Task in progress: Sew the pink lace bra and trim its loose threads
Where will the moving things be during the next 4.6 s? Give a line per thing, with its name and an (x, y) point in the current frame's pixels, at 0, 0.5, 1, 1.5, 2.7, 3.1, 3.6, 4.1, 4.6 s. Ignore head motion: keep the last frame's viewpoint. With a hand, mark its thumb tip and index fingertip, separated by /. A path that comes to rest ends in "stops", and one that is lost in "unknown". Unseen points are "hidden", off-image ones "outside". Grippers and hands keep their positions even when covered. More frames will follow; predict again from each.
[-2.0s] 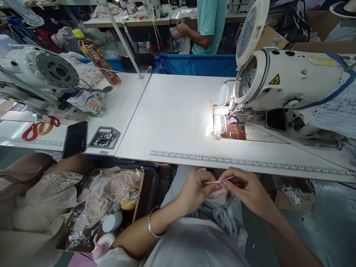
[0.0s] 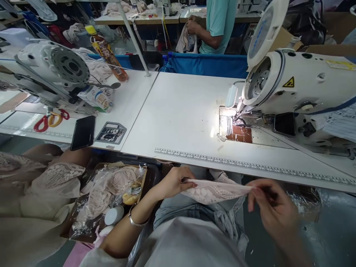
pink lace bra: (214, 191) (209, 192) (210, 186) (204, 183) (210, 185) (209, 192) (196, 201) (167, 166) (168, 166)
black thread snips: (270, 195) (273, 190) (261, 180) (251, 180) (251, 189) (227, 192) (226, 197) (208, 163) (202, 158)
left hand: (200, 182)/(199, 184) (185, 180)/(187, 176) (187, 180)/(188, 172) (182, 178)/(183, 173) (194, 181)/(196, 176) (202, 189)/(204, 182) (185, 220)/(183, 229) (146, 152)/(148, 154) (149, 150)/(151, 150)
right hand: (247, 182)/(243, 186) (255, 183)/(256, 186) (245, 175)/(247, 177) (236, 177)/(235, 179) (237, 181)/(236, 176) (227, 181)/(219, 185) (225, 189)/(215, 191) (199, 159)/(199, 162) (199, 157)/(200, 156)

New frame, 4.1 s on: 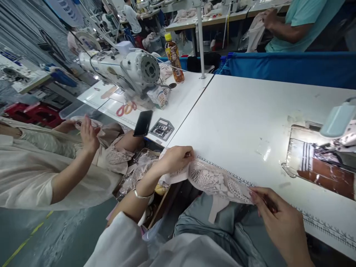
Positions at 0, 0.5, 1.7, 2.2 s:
pink lace bra: (210, 182) (209, 180) (208, 177) (218, 191)
black thread snips: (269, 203) (256, 189) (273, 206) (269, 226)
left hand: (191, 157)/(192, 159) (193, 155)/(194, 155) (193, 154)/(192, 155) (198, 178)/(192, 178)
right hand: (256, 193)/(252, 194) (251, 186)/(251, 183) (278, 204)/(257, 189) (274, 211)/(264, 210)

